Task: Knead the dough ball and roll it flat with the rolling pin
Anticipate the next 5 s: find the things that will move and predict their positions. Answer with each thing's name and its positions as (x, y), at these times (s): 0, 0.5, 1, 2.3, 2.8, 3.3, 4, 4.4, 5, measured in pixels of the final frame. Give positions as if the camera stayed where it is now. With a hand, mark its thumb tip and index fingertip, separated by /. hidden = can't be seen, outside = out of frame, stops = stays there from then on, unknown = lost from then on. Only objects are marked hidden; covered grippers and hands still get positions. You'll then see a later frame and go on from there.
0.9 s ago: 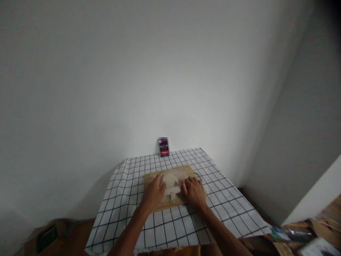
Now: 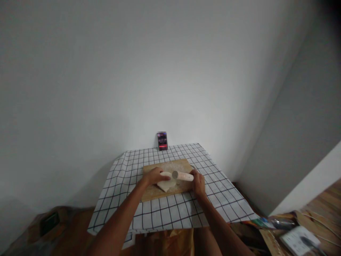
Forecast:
wooden rolling pin: (184, 176) (181, 174) (169, 174) (168, 179) (167, 180) (167, 172) (168, 174) (165, 170) (166, 172)
pale flattened dough: (166, 181) (164, 174) stops
left hand: (168, 179)/(165, 178) (162, 166)/(164, 166) (162, 165)/(162, 167) (158, 172)/(159, 167) (158, 174)/(158, 170) (156, 165)/(156, 163) (158, 168)/(159, 166) (155, 163)/(156, 161) (156, 165)/(157, 163)
right hand: (195, 169)/(190, 179) (192, 169)/(188, 178) (177, 165)/(181, 170) (177, 172)/(176, 173) (175, 168)/(180, 175) (173, 161)/(172, 162) (176, 165)/(175, 167) (173, 157)/(174, 160) (176, 164)/(176, 165)

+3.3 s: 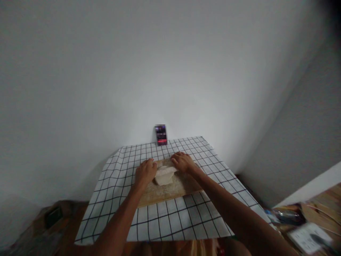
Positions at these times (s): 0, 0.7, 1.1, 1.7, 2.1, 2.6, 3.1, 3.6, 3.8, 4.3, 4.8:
wooden rolling pin: (166, 171) (167, 174) (163, 168) (164, 172) (166, 179) (165, 170) (165, 169) (163, 177) (164, 185) (164, 175) (163, 170)
left hand: (153, 164)/(153, 161) (156, 168)/(157, 165) (152, 161)/(153, 159) (154, 163)/(155, 161) (155, 171)/(157, 169) (159, 161)/(162, 160) (158, 160)/(161, 160) (155, 172)/(160, 169) (153, 179)/(158, 170) (152, 172)/(156, 167) (154, 161)/(159, 160)
right hand: (172, 159)/(172, 160) (176, 164)/(174, 165) (172, 155)/(174, 157) (176, 163)/(176, 164) (176, 171)/(177, 171) (174, 161)/(176, 164) (175, 162)/(176, 164) (174, 173)/(175, 173) (173, 177)/(175, 172) (177, 165)/(178, 167) (176, 159)/(177, 161)

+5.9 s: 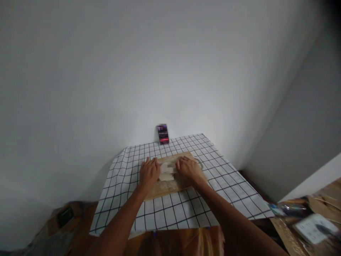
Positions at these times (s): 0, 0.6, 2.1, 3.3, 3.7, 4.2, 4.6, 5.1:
wooden rolling pin: (167, 171) (167, 167) (168, 165) (170, 165) (170, 161) stops
left hand: (157, 164)/(157, 159) (159, 160)/(161, 158) (162, 158)/(162, 155) (164, 155)/(165, 156) (165, 153)/(166, 153) unknown
right hand: (178, 161)/(179, 165) (178, 158)/(179, 160) (177, 156)/(178, 160) (181, 157)/(182, 161) (182, 153)/(181, 156) (181, 151)/(181, 154) (176, 153)/(179, 154) (178, 155)/(181, 159)

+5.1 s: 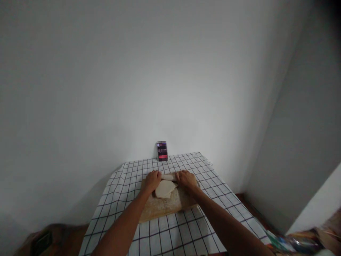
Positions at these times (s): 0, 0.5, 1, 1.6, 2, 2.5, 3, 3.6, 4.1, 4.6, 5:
wooden rolling pin: (168, 177) (166, 187) (167, 186) (168, 191) (168, 186) (168, 190) (168, 194) (168, 194) (168, 194) (169, 198) (169, 198)
left hand: (159, 173)/(160, 177) (156, 180)/(159, 179) (160, 178)/(160, 175) (160, 183)/(161, 177) (160, 179)/(161, 179) (160, 182)/(160, 180) (161, 186)/(160, 181) (160, 186)/(159, 180) (159, 188)/(159, 181) (160, 193)/(160, 184) (161, 193)/(161, 183)

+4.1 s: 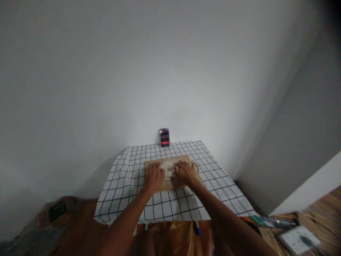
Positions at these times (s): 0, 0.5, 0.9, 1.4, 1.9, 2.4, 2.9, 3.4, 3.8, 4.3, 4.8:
wooden rolling pin: (169, 174) (170, 177) (170, 177) (169, 175) (168, 175) (168, 175) (171, 182) (169, 186) (168, 184) (170, 173) (173, 177)
left hand: (161, 169)/(161, 163) (162, 173)/(162, 165) (162, 173)/(163, 165) (162, 170)/(163, 164) (162, 170)/(162, 164) (163, 170)/(163, 165) (162, 177)/(160, 166) (171, 167)/(168, 162) (169, 160)/(168, 162) (162, 163)/(162, 162) (168, 168)/(168, 165)

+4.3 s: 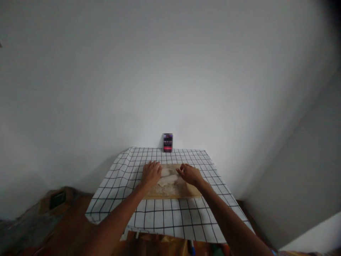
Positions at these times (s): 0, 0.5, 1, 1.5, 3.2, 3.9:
wooden rolling pin: (168, 179) (170, 185) (169, 171) (170, 174) (170, 180) (172, 175)
left hand: (161, 168)/(162, 166) (167, 174)/(167, 170) (166, 163)/(163, 169) (165, 167)/(165, 170) (163, 173)/(164, 172) (166, 166)/(166, 163)
right hand: (177, 169)/(181, 171) (180, 177)/(178, 177) (177, 164)/(178, 169) (178, 168)/(180, 173) (175, 182)/(183, 182) (181, 166)/(179, 166)

